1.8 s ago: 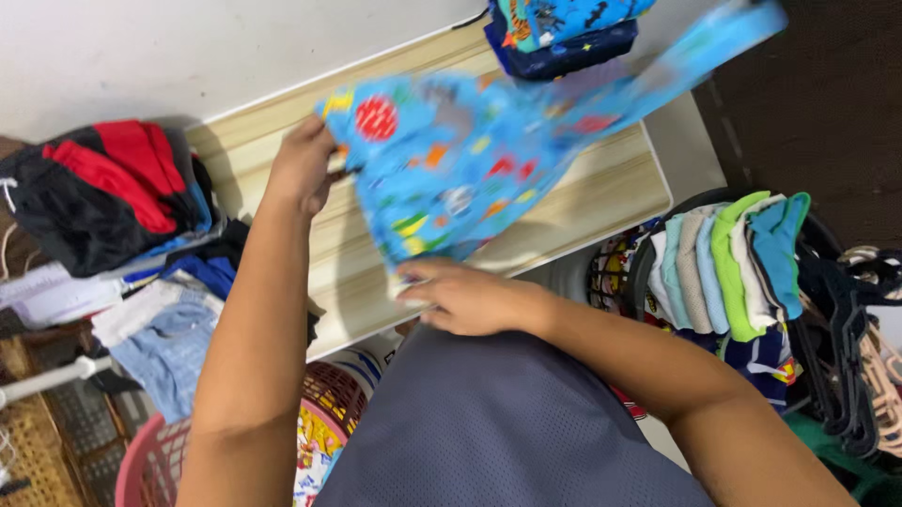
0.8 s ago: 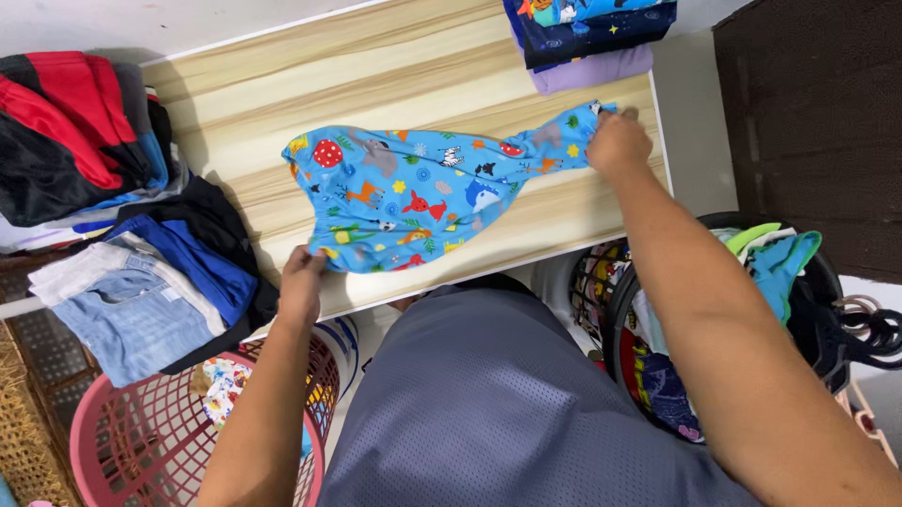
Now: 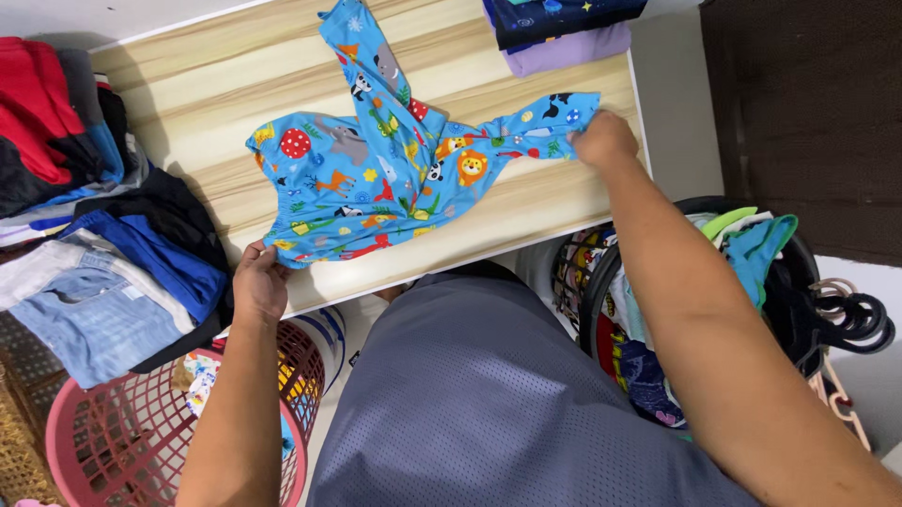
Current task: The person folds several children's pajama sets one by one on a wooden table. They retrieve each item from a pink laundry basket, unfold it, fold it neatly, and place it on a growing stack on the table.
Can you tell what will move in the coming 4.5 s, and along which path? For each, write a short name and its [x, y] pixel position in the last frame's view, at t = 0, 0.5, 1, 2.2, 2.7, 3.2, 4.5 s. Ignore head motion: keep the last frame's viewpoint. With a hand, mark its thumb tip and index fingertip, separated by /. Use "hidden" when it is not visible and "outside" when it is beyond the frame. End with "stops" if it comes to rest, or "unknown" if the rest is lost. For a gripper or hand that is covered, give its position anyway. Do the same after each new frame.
blue animal-print pajama pants: [402, 176] [371, 176] [367, 174] [358, 167] [306, 103] [378, 171] [372, 160]
left hand: [270, 246]/[274, 241] [183, 220]/[187, 209] [178, 216]/[175, 207] [167, 227]/[171, 225] outside [240, 226]/[234, 224] [221, 221]/[182, 199]
right hand: [572, 137]/[592, 132] [611, 75]/[624, 91] [553, 88]/[565, 92] [569, 94]/[581, 102] [608, 18]/[610, 10] [575, 157]/[575, 153] [597, 89]/[610, 60]

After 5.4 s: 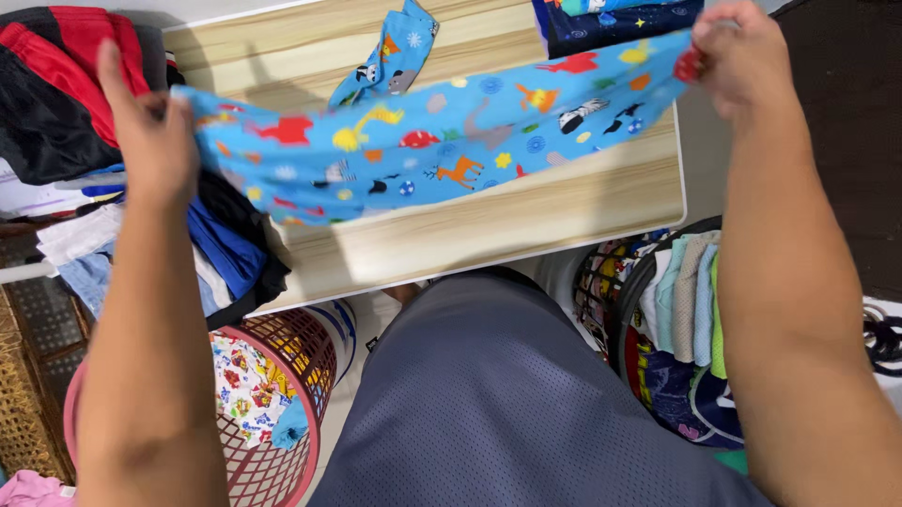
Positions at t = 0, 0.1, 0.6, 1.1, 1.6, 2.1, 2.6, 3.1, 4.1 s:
blue animal-print pajama pants: [423, 141] [416, 113] [438, 166] [434, 174] [405, 184] [382, 181] [391, 181] [387, 187] [474, 179]
left hand: [177, 113]/[104, 52] [155, 75]/[65, 7] [313, 233]/[308, 211] [329, 244]/[326, 227] [286, 220]/[279, 210] [279, 204]/[265, 210] [298, 274]/[298, 259] [287, 254]/[277, 235] [351, 211]/[329, 214]
right hand: [704, 33]/[708, 26] [696, 13]/[702, 12] [647, 179]/[645, 167] [610, 134]/[616, 128] [530, 103]/[533, 90] [407, 72]/[397, 47] [393, 78]/[379, 52] outside [600, 157]/[615, 156]

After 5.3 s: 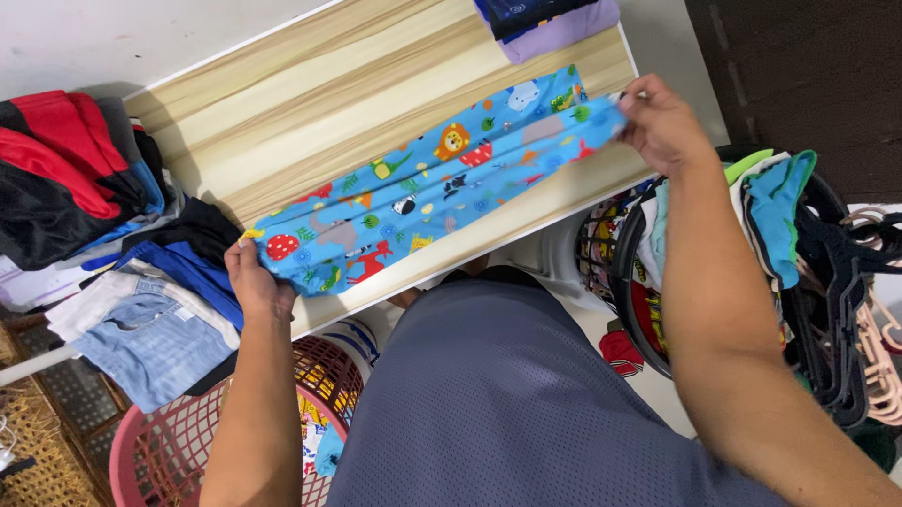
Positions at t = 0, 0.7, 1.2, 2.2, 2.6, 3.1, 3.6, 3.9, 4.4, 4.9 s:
blue animal-print pajama pants: [430, 186] [422, 193] [426, 193] [430, 186] [426, 192] [424, 191] [430, 191] [429, 192] [429, 201] [416, 199]
left hand: [246, 244]/[250, 244] [259, 235]/[260, 236] [251, 235]/[251, 238] [249, 227]/[252, 234] [247, 236]/[246, 240] [248, 235]/[248, 241] [298, 257]/[297, 259] [253, 255]/[259, 259] [258, 267]/[264, 271] [230, 233]/[239, 227]
right hand: [615, 107]/[619, 106] [563, 139]/[578, 137] [604, 120]/[611, 120] [591, 85]/[600, 91] [627, 99]/[635, 110] [592, 108]/[599, 112] [580, 163]/[589, 161] [607, 97]/[604, 95] [592, 145]/[596, 144] [575, 74]/[566, 75]

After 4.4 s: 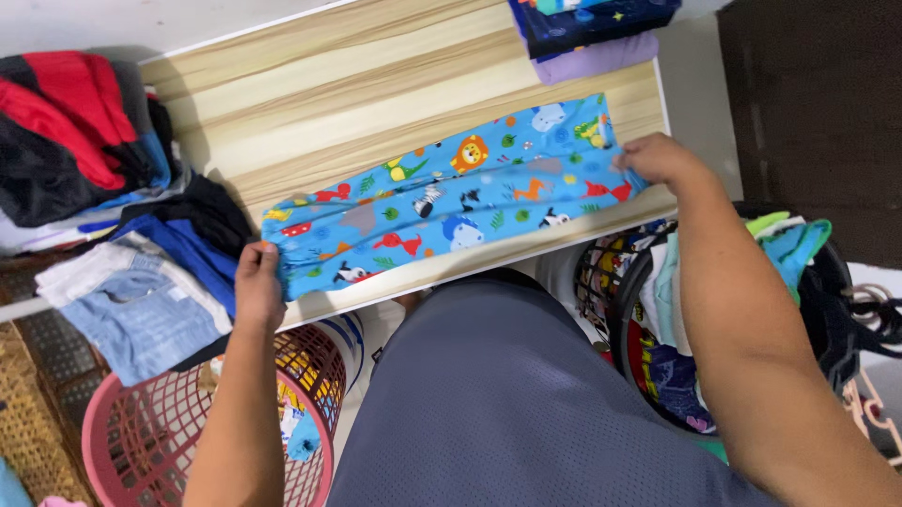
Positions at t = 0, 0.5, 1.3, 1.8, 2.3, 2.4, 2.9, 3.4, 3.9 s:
blue animal-print pajama pants: [451, 197] [437, 193] [436, 188] [439, 197] [436, 199] [430, 197] [431, 185] [431, 181] [440, 170]
left hand: [271, 243]/[276, 248] [246, 206]/[256, 200] [297, 257]/[260, 229] [287, 259]/[266, 238] [299, 265]/[294, 244] [307, 240]/[301, 220] [288, 194]/[288, 192] [366, 242]/[341, 197] [411, 233]/[418, 186]
right hand: [616, 161]/[619, 160] [608, 90]/[599, 89] [587, 116]/[593, 86] [602, 132]/[604, 126] [582, 129]/[588, 114] [551, 122]/[549, 107] [555, 97]/[564, 91] [571, 145]/[612, 112] [590, 124]/[602, 118]

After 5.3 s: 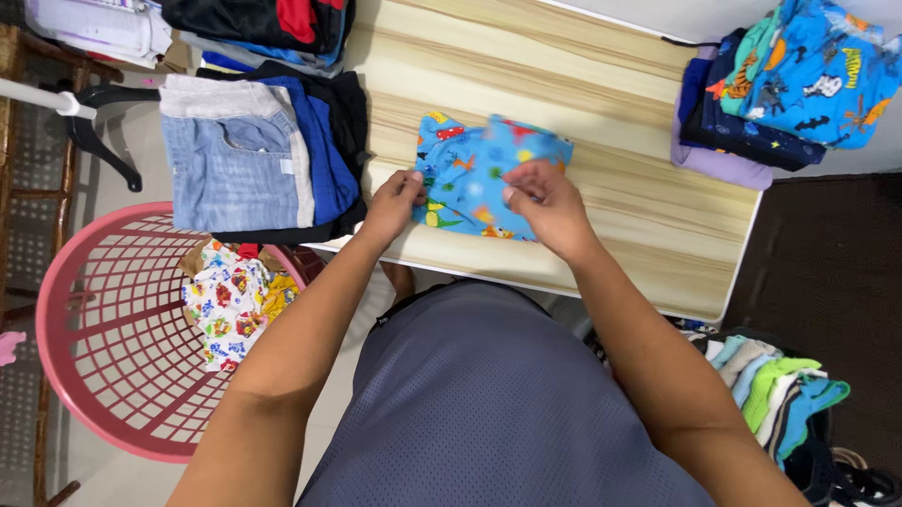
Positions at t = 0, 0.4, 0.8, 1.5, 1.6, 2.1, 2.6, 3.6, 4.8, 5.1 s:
blue animal-print pajama pants: [489, 176] [495, 176] [499, 181] [445, 178] [445, 178] [560, 199] [767, 157] [837, 73] hidden hidden
white cartoon-print pajama garment: [230, 303] [230, 303] [230, 303] [230, 303] [230, 303] [230, 303] [230, 303] [230, 303] [230, 303] [193, 285]
left hand: [420, 176]/[423, 179] [431, 189]/[424, 177] [433, 191]/[426, 178] [417, 178]/[402, 144] [422, 180]/[411, 153] [560, 192]/[560, 175] [830, 153]/[828, 114] [481, 325]/[469, 303] [343, 280]/[340, 271] [328, 272]/[323, 259]
right hand: [510, 195]/[513, 183] [542, 190]/[575, 170] [552, 204]/[557, 188] [460, 196]/[477, 179] [458, 191]/[470, 173] [603, 256]/[596, 231] [891, 207]/outside [834, 76]/[897, 33] [416, 241]/[405, 221] [425, 236]/[417, 216]

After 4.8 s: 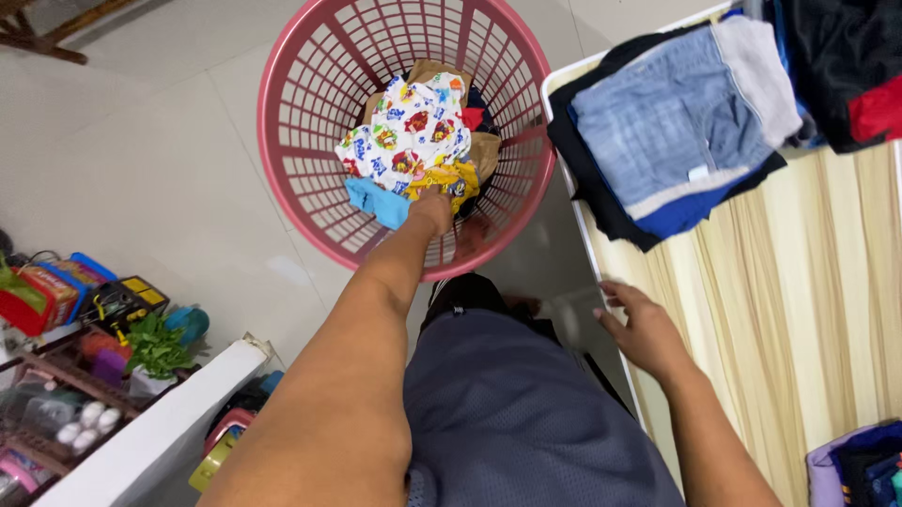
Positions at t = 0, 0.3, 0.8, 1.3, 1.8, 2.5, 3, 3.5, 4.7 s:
white cartoon-print pajama garment: [402, 138] [406, 141] [376, 174] [617, 348] outside outside outside outside outside
left hand: [446, 214]/[448, 202] [446, 195]/[450, 178] [403, 183]/[401, 173] [643, 409]/[668, 404] outside outside outside outside outside
right hand: [598, 311]/[603, 282] [599, 309]/[605, 283] [577, 313]/[580, 286] [626, 380]/[642, 332] outside outside outside outside outside

